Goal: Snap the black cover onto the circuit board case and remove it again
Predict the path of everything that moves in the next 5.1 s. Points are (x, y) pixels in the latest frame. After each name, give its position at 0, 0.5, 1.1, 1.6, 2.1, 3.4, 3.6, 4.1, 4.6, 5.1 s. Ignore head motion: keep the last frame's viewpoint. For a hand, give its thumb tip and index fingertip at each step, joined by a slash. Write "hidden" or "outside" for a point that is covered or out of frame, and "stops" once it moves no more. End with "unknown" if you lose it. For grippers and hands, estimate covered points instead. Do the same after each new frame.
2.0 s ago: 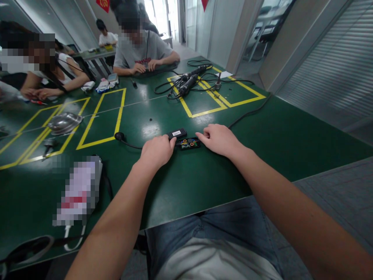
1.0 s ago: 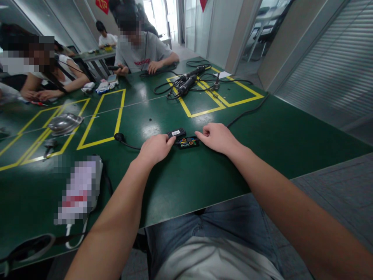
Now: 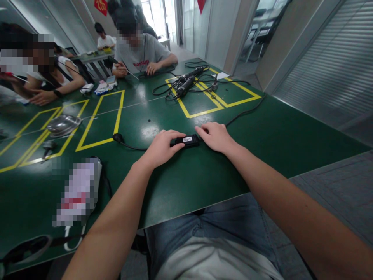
black cover with white label: (185, 140) (184, 140) (184, 141) (180, 133) (174, 134) (175, 134) (176, 134) (175, 135) (184, 134) (185, 141)
left hand: (182, 144)/(186, 137) (180, 144)/(183, 138) (181, 145)/(184, 138) (175, 137)/(177, 131) (173, 136)/(171, 143) (174, 139)/(171, 133) (176, 138)/(177, 131) (174, 139)/(176, 134) (180, 140)/(184, 133) (184, 146)/(188, 139)

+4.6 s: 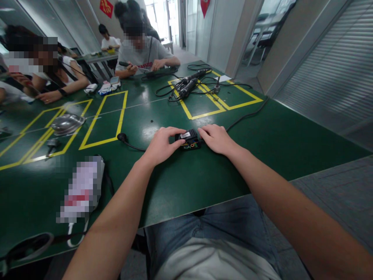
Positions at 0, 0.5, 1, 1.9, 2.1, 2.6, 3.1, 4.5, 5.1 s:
black cover with white label: (186, 135) (187, 142) (187, 142) (177, 134) (177, 134) (177, 134) (177, 134) (175, 134) (188, 141)
left hand: (182, 141)/(186, 134) (186, 147)/(190, 140) (185, 145)/(188, 138) (178, 143)/(175, 148) (179, 144)/(175, 148) (179, 143)/(175, 146) (176, 140)/(174, 144) (172, 138)/(175, 132) (184, 146)/(189, 139)
right hand: (197, 130)/(202, 140) (193, 135)/(201, 141) (195, 132)/(201, 141) (195, 137)/(205, 143) (194, 139)/(205, 143) (194, 137)/(206, 141) (197, 133)/(206, 140) (196, 136)/(204, 141) (193, 134)/(201, 140)

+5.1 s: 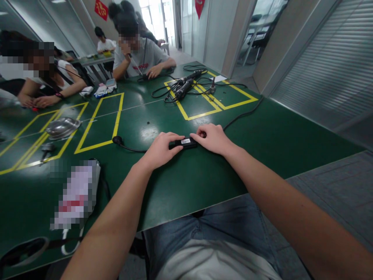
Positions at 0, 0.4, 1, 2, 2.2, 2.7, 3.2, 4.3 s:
black cover with white label: (185, 142) (185, 141) (172, 134) (172, 135) (172, 135) (172, 133) (170, 134) (184, 142)
left hand: (181, 147)/(185, 139) (181, 147)/(186, 140) (169, 139)/(167, 132) (172, 136)/(170, 145) (172, 138)/(170, 145) (173, 139)/(168, 140) (169, 138)/(172, 132) (181, 147)/(187, 141)

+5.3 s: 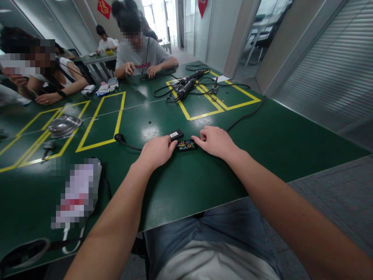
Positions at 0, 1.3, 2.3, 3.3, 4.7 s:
black cover with white label: (174, 135) (175, 135) (185, 142) (171, 135) (171, 135)
left hand: (175, 142)/(169, 148) (173, 139)/(173, 135) (183, 149)/(188, 142) (168, 137)/(168, 140) (173, 141)/(168, 145)

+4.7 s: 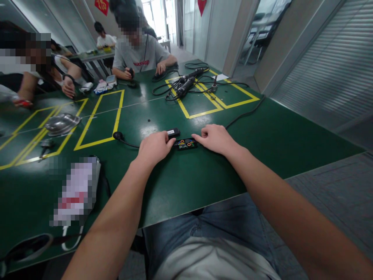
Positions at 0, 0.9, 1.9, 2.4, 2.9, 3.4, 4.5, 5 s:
black cover with white label: (171, 133) (185, 140) (185, 141) (185, 141) (172, 133) (172, 133) (171, 133) (184, 141)
left hand: (173, 140)/(167, 143) (183, 148)/(185, 138) (182, 148)/(185, 138) (182, 147)/(185, 138) (169, 135)/(168, 134) (174, 138)/(168, 145) (169, 138)/(170, 130) (182, 148)/(186, 139)

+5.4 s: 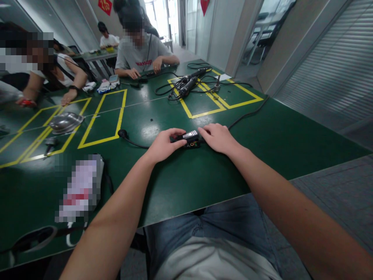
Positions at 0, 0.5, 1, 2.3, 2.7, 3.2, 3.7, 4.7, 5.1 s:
black cover with white label: (187, 135) (174, 133) (174, 133) (186, 141) (187, 141) (188, 141) (177, 134) stops
left hand: (182, 142)/(184, 134) (171, 135)/(168, 141) (174, 136)/(169, 146) (184, 146)/(187, 138) (186, 146)/(189, 138) (186, 146)/(188, 138) (173, 137)/(171, 138) (177, 138)/(171, 148) (176, 139)/(170, 147)

